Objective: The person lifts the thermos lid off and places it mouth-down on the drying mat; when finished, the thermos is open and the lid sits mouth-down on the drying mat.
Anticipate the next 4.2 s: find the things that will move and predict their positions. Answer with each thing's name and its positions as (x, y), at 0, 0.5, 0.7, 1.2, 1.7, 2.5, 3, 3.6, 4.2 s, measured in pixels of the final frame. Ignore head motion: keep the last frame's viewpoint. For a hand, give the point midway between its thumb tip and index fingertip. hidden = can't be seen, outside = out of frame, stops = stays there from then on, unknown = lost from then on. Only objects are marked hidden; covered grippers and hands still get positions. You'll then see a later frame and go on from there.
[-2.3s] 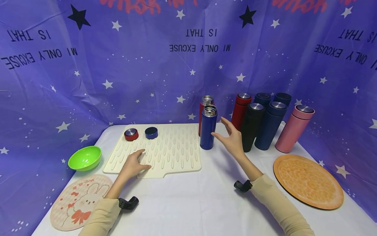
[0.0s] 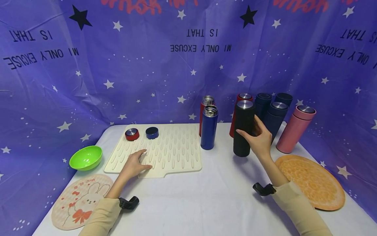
black thermos body: (243, 134) (232, 139) (227, 140) (209, 143) (205, 154) (205, 153) (206, 155) (208, 155) (208, 152)
black thermos lid: (245, 108) (227, 115) (219, 117) (190, 133) (181, 150) (183, 147) (183, 151) (185, 152) (184, 148)
left hand: (146, 158) (156, 148) (165, 142) (184, 140) (185, 151) (186, 149) (186, 152) (188, 153) (187, 148)
right hand: (245, 122) (231, 129) (225, 130) (202, 142) (196, 154) (197, 154) stops

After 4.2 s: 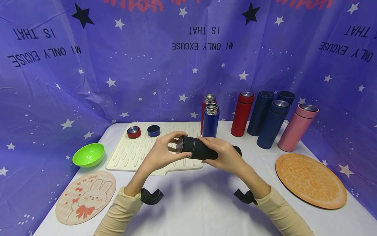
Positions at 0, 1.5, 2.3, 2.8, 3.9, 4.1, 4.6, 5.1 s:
black thermos body: (209, 150) (211, 154) (210, 153) (210, 151) (213, 148) (215, 148) (217, 142) (217, 138)
black thermos lid: (186, 146) (188, 150) (187, 150) (186, 145) (181, 137) (179, 136) (173, 132) (171, 126)
left hand: (188, 146) (190, 152) (190, 152) (189, 147) (181, 137) (178, 136) (173, 131) (171, 125)
right hand: (200, 151) (203, 155) (202, 155) (202, 152) (207, 148) (209, 145) (216, 133) (217, 131)

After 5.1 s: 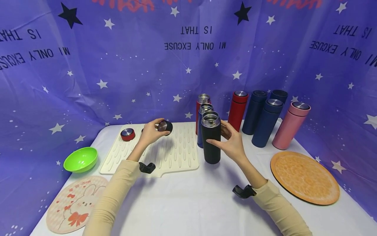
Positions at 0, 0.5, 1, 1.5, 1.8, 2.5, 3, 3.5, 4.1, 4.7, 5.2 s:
black thermos body: (211, 138) (206, 136) (207, 136) (207, 136) (205, 135) (202, 138) (202, 141) stops
left hand: (166, 126) (167, 125) (167, 128) (165, 129) (164, 132) (153, 152) (151, 159) stops
right hand: (212, 131) (211, 131) (213, 131) (212, 131) (211, 130) (210, 130) (215, 132) (229, 126) (240, 109) (237, 109) (237, 111)

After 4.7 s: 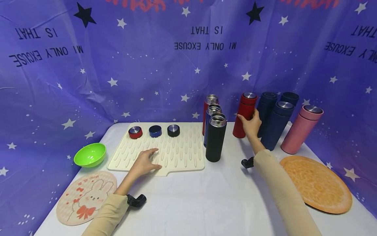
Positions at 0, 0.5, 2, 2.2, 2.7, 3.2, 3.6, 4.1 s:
red thermos body: (243, 119) (243, 123) (226, 151) (220, 148) (211, 155) stops
red thermos lid: (249, 98) (248, 100) (215, 130) (204, 134) (188, 149) stops
right hand: (246, 110) (245, 113) (223, 145) (216, 146) (204, 154) stops

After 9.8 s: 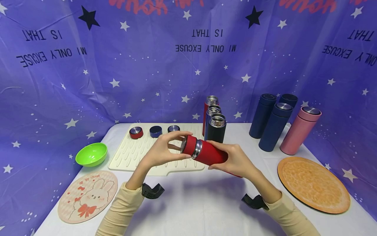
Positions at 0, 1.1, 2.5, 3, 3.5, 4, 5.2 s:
red thermos body: (213, 155) (239, 137) (239, 118) (235, 119) (231, 117) stops
red thermos lid: (188, 146) (183, 132) (192, 131) stops
left hand: (189, 147) (182, 132) (193, 131) (194, 131) (187, 134) (176, 147) (170, 158)
right hand: (207, 157) (238, 130) (241, 108) (237, 111) (233, 110) (231, 110) (246, 119)

